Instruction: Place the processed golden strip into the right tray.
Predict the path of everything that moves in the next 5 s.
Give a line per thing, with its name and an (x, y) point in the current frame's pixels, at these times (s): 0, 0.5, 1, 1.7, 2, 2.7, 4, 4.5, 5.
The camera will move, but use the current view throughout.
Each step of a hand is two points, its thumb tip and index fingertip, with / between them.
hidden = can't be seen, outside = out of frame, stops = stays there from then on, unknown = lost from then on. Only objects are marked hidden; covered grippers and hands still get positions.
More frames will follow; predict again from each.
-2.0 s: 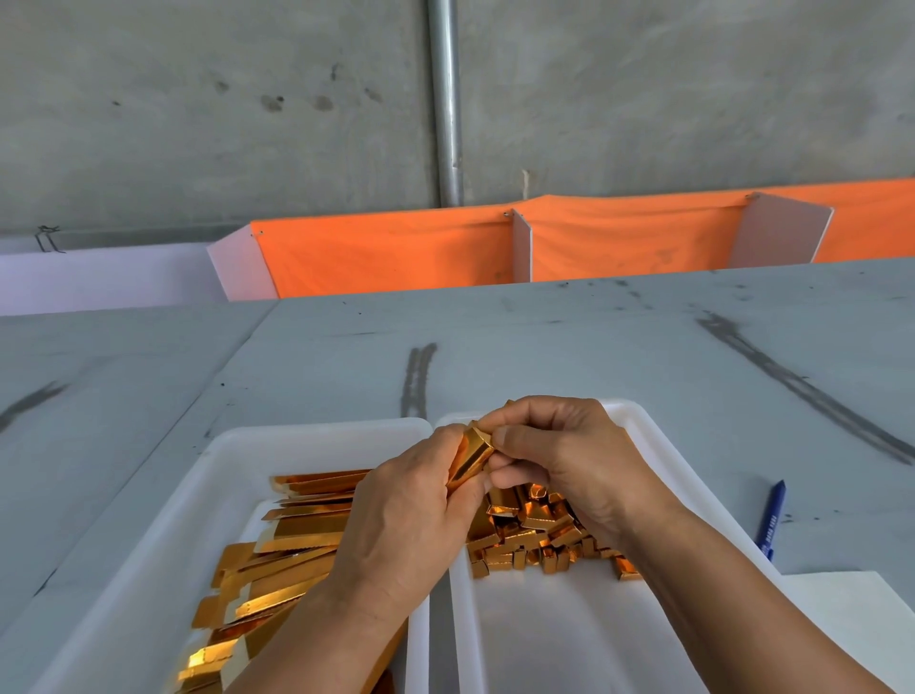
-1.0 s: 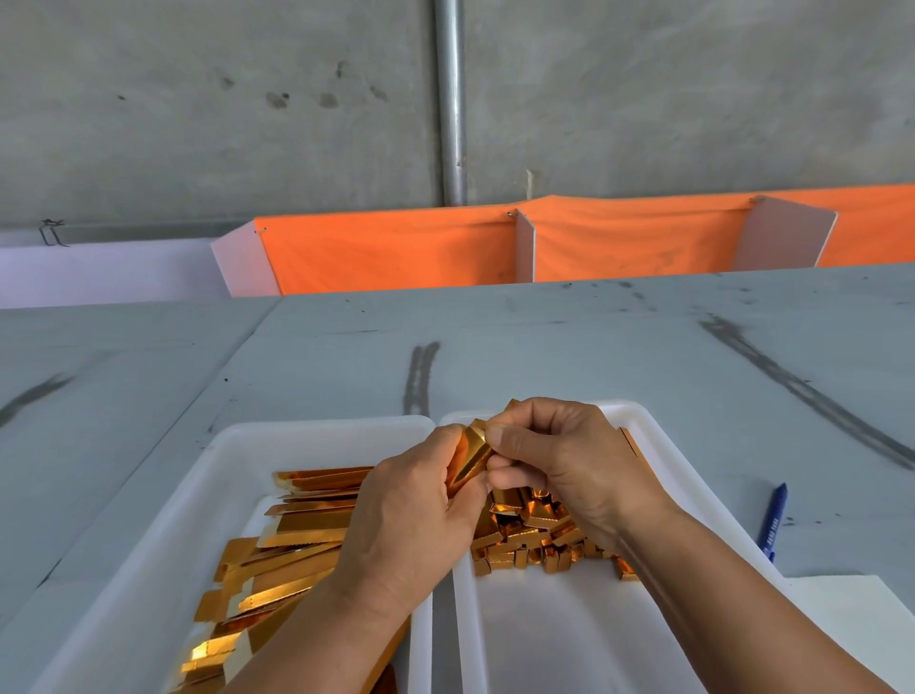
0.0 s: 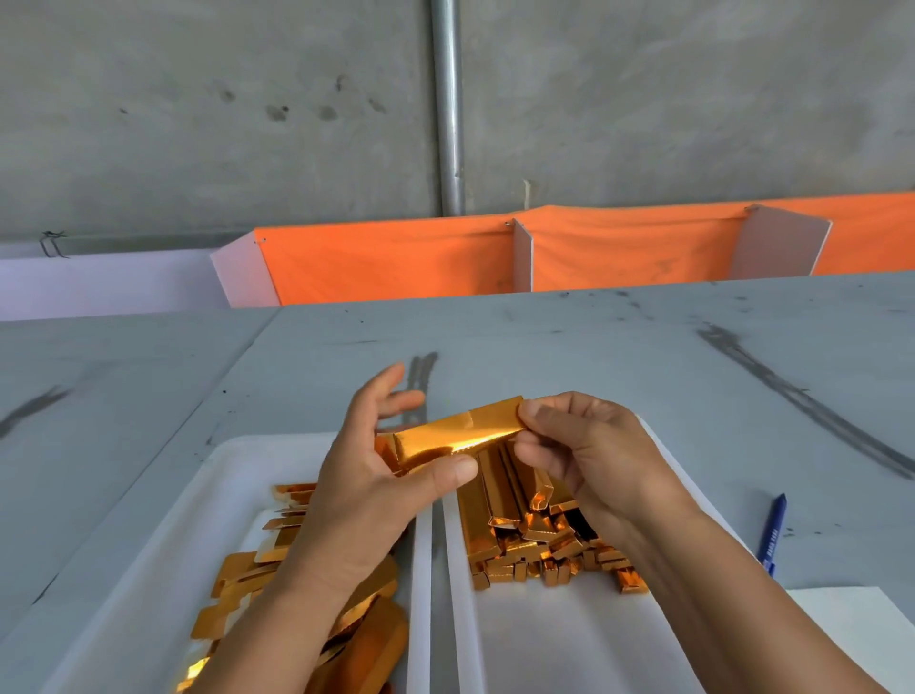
golden foil strip box: (455, 434) (452, 434) (425, 412) (463, 448) (479, 454) (484, 458) (471, 442) (482, 453) (487, 457)
left hand: (473, 466)/(409, 358) (486, 475)/(471, 408) (461, 422)/(447, 429) (497, 471)/(465, 462) (507, 486)/(482, 447) (513, 489)/(489, 453) (497, 470)/(472, 453) (511, 482)/(478, 466) (517, 485)/(486, 463)
right hand: (522, 410)/(517, 416) (507, 421)/(508, 425) (453, 471)/(444, 466) (490, 428)/(482, 426) (504, 437)/(491, 449) (519, 424)/(494, 426) (540, 391)/(509, 390) (500, 413)/(492, 425) (503, 423)/(505, 431)

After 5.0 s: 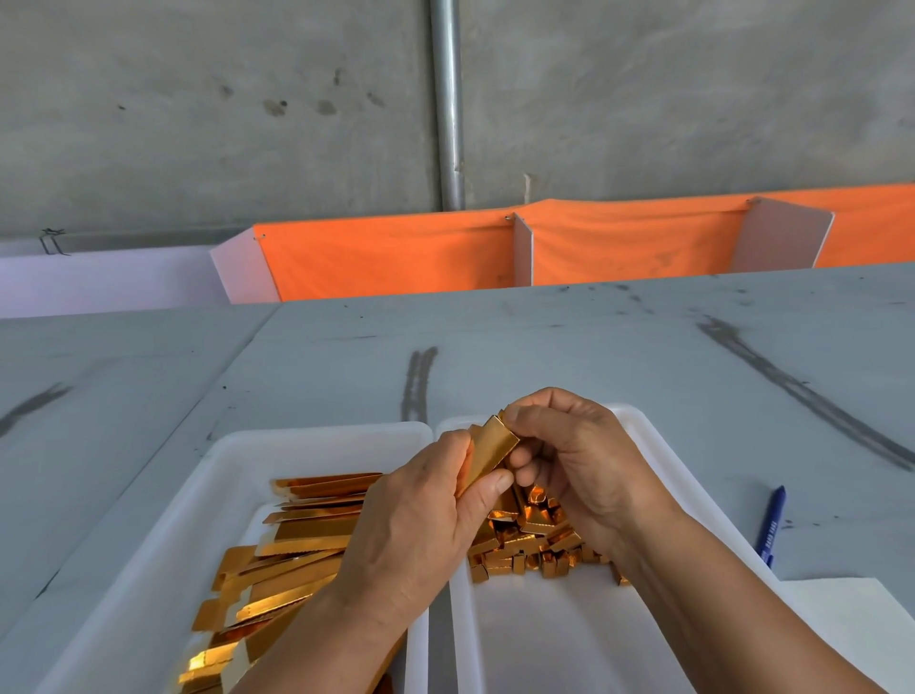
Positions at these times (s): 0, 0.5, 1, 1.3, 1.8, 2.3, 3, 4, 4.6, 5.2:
golden foil strip box: (485, 451) (480, 449) (457, 439) (462, 439) (470, 445) (478, 435) (482, 446) stops
left hand: (514, 478)/(484, 456) (509, 474)/(483, 447) (488, 461)/(465, 446) (497, 463)/(467, 441) (504, 468)/(476, 430) (504, 468)/(468, 451) (513, 473)/(481, 452) (508, 468)/(477, 439) (509, 469)/(479, 429) (509, 467)/(484, 401)
right hand: (500, 416)/(502, 424) (500, 412)/(494, 427) (479, 433)/(472, 402) (492, 415)/(488, 413) (478, 422)/(485, 396) (522, 392)/(494, 400) (500, 407)/(496, 418) (503, 405)/(499, 416) (503, 413)/(502, 420) (502, 413)/(496, 422)

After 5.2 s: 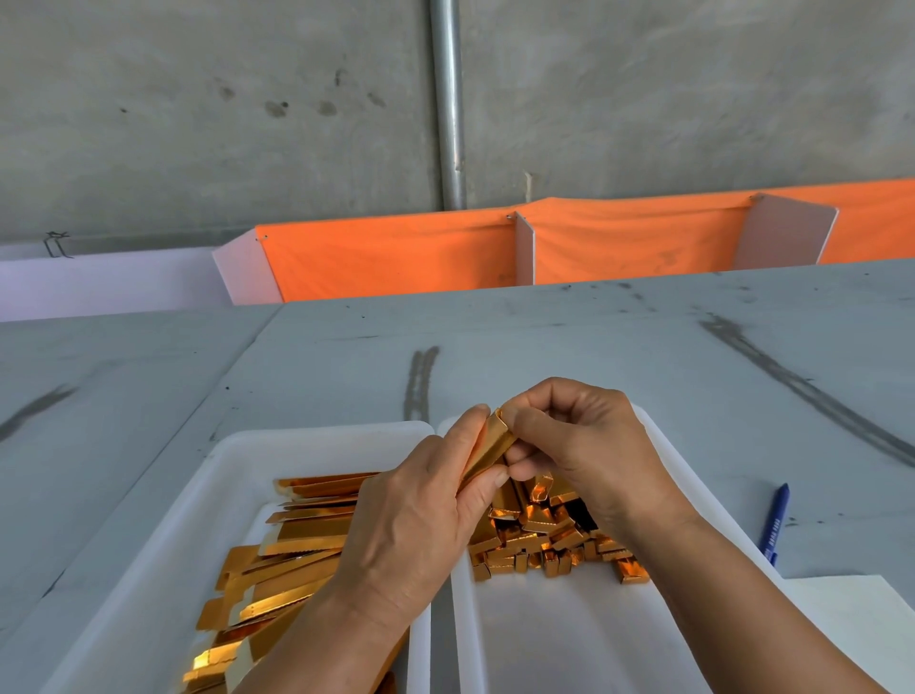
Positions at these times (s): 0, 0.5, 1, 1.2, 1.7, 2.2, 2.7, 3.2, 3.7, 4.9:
golden foil strip box: (486, 448) (473, 447) (483, 449) (487, 457) (480, 459) (473, 450) (470, 449) (476, 455) (450, 424) hidden
left hand: (510, 465)/(484, 400) (504, 472)/(475, 396) (509, 468)/(486, 405) (510, 477)/(490, 407) (508, 480)/(490, 409) (499, 469)/(481, 405) (506, 465)/(481, 404) (511, 468)/(492, 408) (473, 434)/(453, 387) (366, 502)/(353, 485)
right hand: (503, 412)/(497, 421) (505, 418)/(484, 411) (511, 424)/(498, 425) (507, 425)/(504, 433) (509, 428)/(500, 434) (502, 427)/(496, 426) (482, 426)/(487, 429) (493, 413)/(486, 422) (496, 401)/(496, 385) (594, 427)/(606, 404)

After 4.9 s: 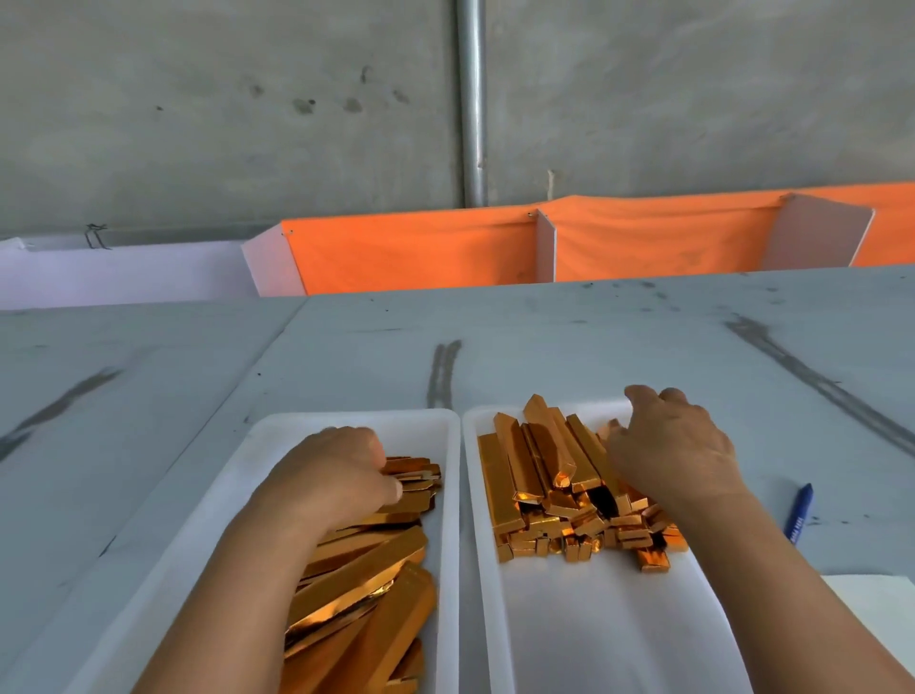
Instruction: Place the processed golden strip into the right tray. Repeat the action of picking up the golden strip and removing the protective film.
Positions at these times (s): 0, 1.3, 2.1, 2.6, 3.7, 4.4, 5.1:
golden foil strip box: hidden (452, 477) (479, 423) (491, 435) (502, 444) stops
left hand: (395, 481)/(383, 465) (473, 428)/(507, 475) (505, 441)/(474, 439) (514, 454)/(490, 438) (517, 461)/(500, 431) (513, 458)/(499, 432) (515, 449)/(501, 412)
right hand: (616, 418)/(628, 398) (503, 411)/(500, 416) (508, 406)/(512, 394) (497, 421)/(506, 431) (529, 406)/(515, 400) (532, 409)/(515, 413) (512, 417)/(512, 414)

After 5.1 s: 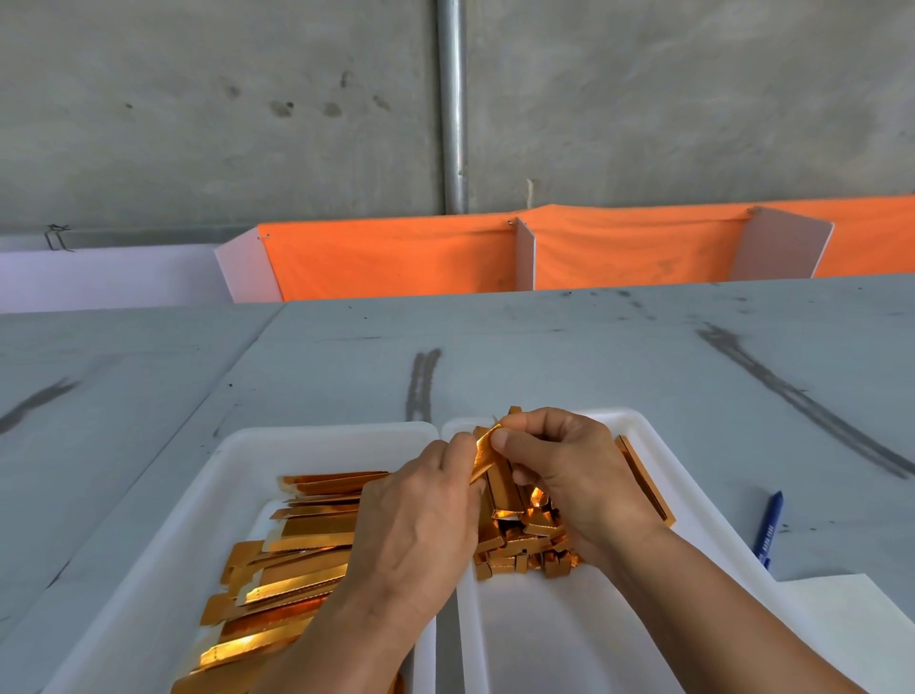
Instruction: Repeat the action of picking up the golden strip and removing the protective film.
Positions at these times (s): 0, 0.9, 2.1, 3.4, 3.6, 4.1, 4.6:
left hand: (495, 465)/(481, 427) (498, 465)/(480, 424) (510, 475)/(480, 457) (514, 468)/(479, 443) (514, 468)/(479, 446) (517, 474)/(484, 447) (525, 481)/(495, 448)
right hand: (492, 432)/(492, 429) (493, 425)/(493, 427) (504, 425)/(499, 400) (521, 395)/(506, 401) (534, 399)/(504, 412) (497, 422)/(497, 427) (505, 423)/(510, 428)

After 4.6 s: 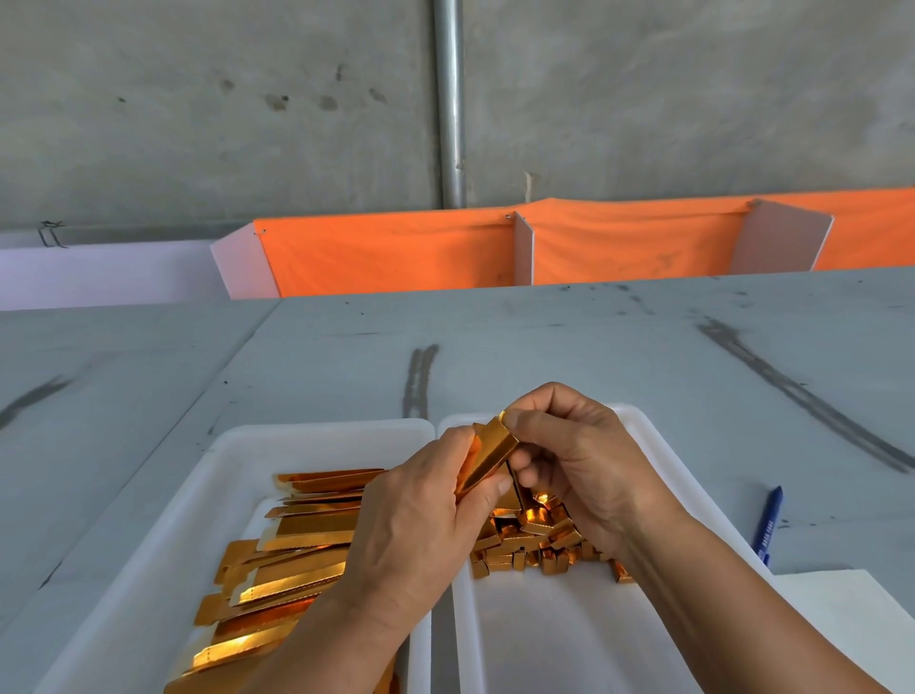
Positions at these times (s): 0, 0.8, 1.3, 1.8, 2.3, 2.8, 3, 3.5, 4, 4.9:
golden foil strip box: (486, 452) (483, 453) (471, 450) (467, 451) (463, 404) (421, 420) (442, 426) (465, 442) (465, 446) (480, 459)
left hand: (521, 479)/(491, 445) (519, 479)/(490, 434) (506, 470)/(478, 448) (501, 471)/(470, 449) (476, 454)/(404, 343) (475, 430)/(462, 423) (482, 443)/(446, 459) (492, 459)/(464, 473) (497, 469)/(451, 472) (515, 487)/(465, 474)
right hand: (501, 420)/(506, 425) (508, 416)/(500, 429) (507, 421)/(487, 413) (493, 431)/(480, 430) (530, 391)/(536, 405) (466, 440)/(466, 442) (487, 411)/(488, 408) (501, 416)/(491, 413) (495, 419)/(490, 433) (499, 425)/(492, 426)

